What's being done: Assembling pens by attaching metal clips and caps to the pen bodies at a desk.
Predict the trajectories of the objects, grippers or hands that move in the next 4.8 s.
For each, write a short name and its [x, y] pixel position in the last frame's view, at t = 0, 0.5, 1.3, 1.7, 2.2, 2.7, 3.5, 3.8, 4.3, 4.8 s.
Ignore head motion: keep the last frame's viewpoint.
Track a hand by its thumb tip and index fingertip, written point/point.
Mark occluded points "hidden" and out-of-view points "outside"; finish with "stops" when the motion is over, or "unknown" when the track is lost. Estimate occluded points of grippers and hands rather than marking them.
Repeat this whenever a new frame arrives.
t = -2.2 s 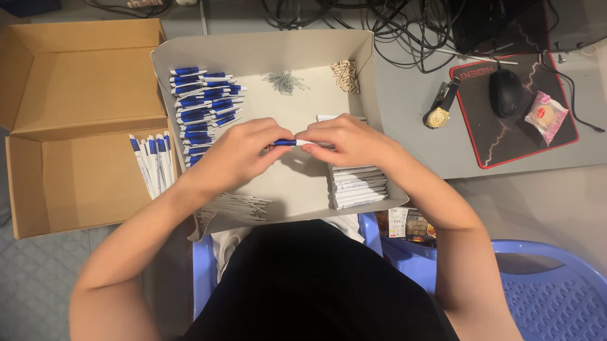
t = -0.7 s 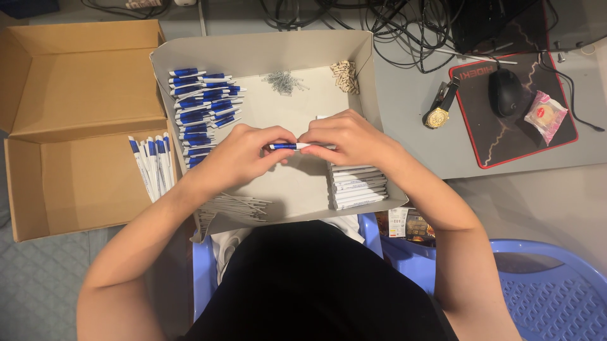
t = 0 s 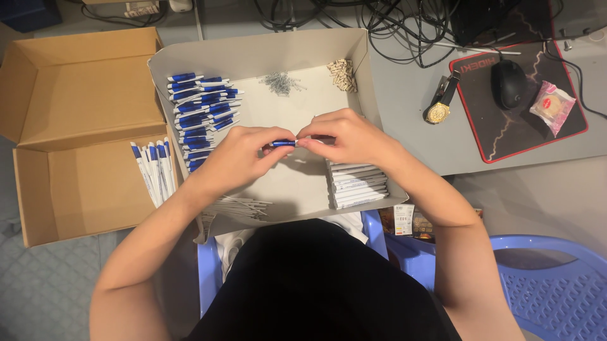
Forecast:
white pen with blue grip: [303, 142] [278, 150] [293, 151] [294, 152] [293, 153] stops
left hand: [287, 149]/[298, 141] [253, 160]/[261, 151] [266, 161]/[273, 151] [266, 162]/[274, 151] [267, 164]/[275, 151] [268, 165]/[278, 151] stops
right hand: [302, 140]/[299, 143] [332, 151]/[315, 131] [328, 146]/[324, 150] [331, 147]/[332, 154] [329, 146]/[344, 161] [332, 146]/[345, 166] [329, 151]/[334, 159] [330, 152]/[336, 160] [328, 150]/[352, 169] [329, 148]/[349, 170]

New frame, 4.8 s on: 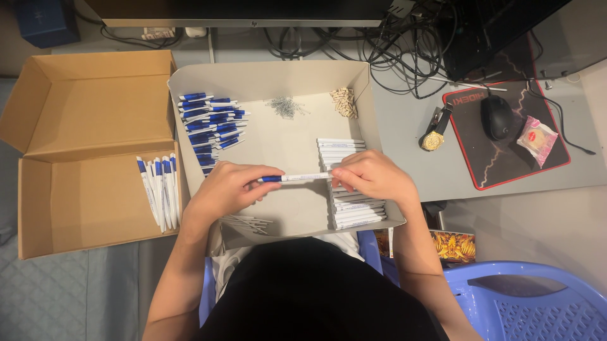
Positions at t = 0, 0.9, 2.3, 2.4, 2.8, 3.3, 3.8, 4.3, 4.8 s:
right hand: [332, 170]/[351, 192] [332, 172]/[323, 173] [334, 168]/[344, 191] [334, 168]/[344, 190] [333, 167]/[351, 190] [332, 174]/[335, 181] [332, 173]/[348, 190] [334, 172]/[345, 195] [332, 176]/[332, 178]

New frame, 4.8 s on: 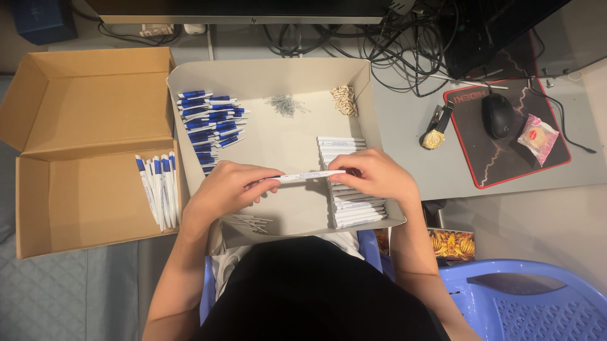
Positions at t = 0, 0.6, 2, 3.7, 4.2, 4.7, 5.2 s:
white pen with blue grip: [302, 175] [301, 177] [301, 178] [206, 177] [114, 176] [147, 185] [153, 182]
left hand: [274, 183]/[283, 176] [276, 186]/[283, 175] [278, 187]/[284, 175] [191, 178]/[183, 165] [110, 150]/[99, 154] [151, 159]/[141, 162] [141, 153]/[135, 158]
right hand: [332, 174]/[333, 177] [332, 173]/[348, 189] [333, 173]/[343, 188] [474, 213]/[473, 229] unknown

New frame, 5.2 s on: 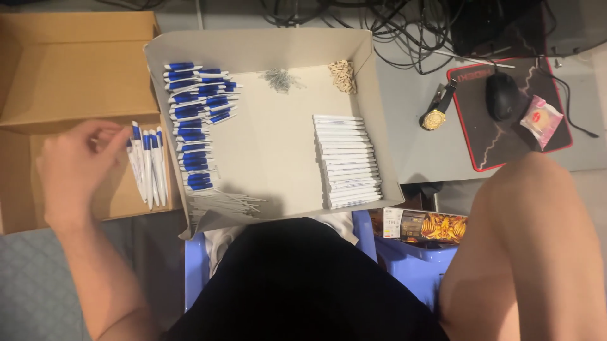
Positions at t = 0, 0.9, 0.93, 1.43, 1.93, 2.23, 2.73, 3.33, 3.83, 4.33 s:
thin white ink refill: hidden hidden hidden hidden hidden hidden hidden hidden [285, 146] [321, 133]
left hand: [123, 131]/[117, 137] [181, 134]/[182, 138] [185, 137]/[187, 141] [232, 172]/[227, 174] [233, 191]/[231, 187] [234, 202]/[235, 196] [235, 198]/[232, 198] [235, 200]/[232, 201] [280, 157]/[272, 152] [317, 139]/[318, 137]
right hand: [274, 29]/[288, 37] outside outside [264, 49]/[252, 56] [446, 317]/[421, 334] [374, 180]/[353, 189] [327, 152]/[315, 156] [329, 150]/[317, 152] [326, 150]/[317, 152] [327, 148]/[325, 154]

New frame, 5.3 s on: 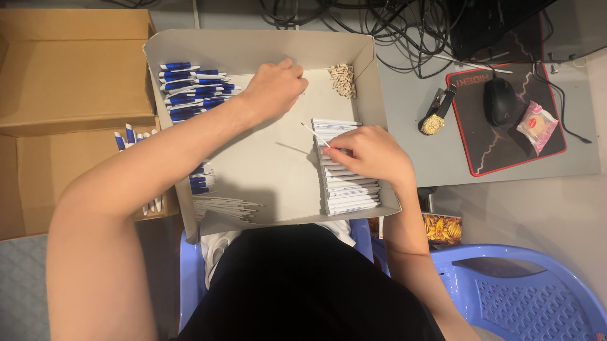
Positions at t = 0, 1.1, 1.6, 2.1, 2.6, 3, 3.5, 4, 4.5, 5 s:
thin white ink refill: [321, 139] [332, 112] [325, 112] [322, 115] [322, 116] [323, 122] [335, 112] [333, 121] stops
small metal spring: hidden hidden [296, 79] [304, 92] [307, 97] [311, 100] [316, 104] [320, 107] stops
left hand: [291, 91]/[294, 92] [283, 75]/[284, 76] [283, 78]/[290, 76] [289, 87]/[296, 88] [295, 92]/[300, 94] [305, 106]/[307, 108] [313, 122]/[331, 89] [305, 127]/[310, 124] [301, 124]/[304, 119] [307, 121]/[308, 118]
right hand: [329, 148]/[352, 158] [336, 131]/[343, 157] [336, 132]/[350, 155] [334, 133]/[350, 156] [334, 135]/[356, 148] [334, 136]/[356, 149] [345, 126]/[328, 126] [342, 131]/[327, 132] stops

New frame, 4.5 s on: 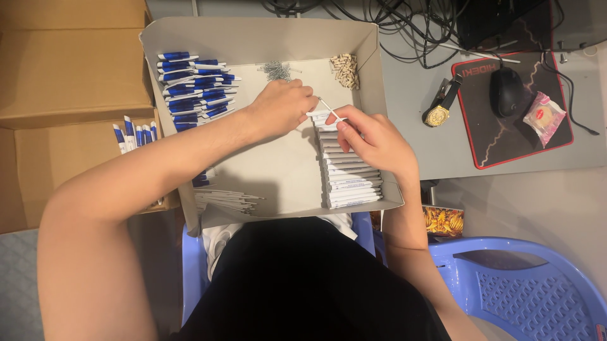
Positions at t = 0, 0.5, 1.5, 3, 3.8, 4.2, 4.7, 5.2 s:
thin white ink refill: [335, 114] [334, 115] [333, 116] [329, 128] [295, 130] [294, 129] [296, 129] [287, 118]
white pen barrel: [316, 114] [317, 114] [290, 98] [291, 123] [283, 124] [284, 124] [286, 124] [285, 109]
left hand: [302, 116]/[306, 110] [309, 113]/[310, 110] [299, 100]/[311, 89] [295, 129]/[300, 125] [288, 134]/[291, 131] [290, 132]/[289, 130] [292, 131]/[291, 128] [285, 118]/[286, 116]
right hand: [345, 124]/[328, 125] [345, 125]/[327, 126] [341, 125]/[329, 128] [331, 146]/[320, 122] [345, 55]/[350, 63] [337, 60]/[346, 61] [318, 62]/[327, 67] [348, 54]/[351, 63]

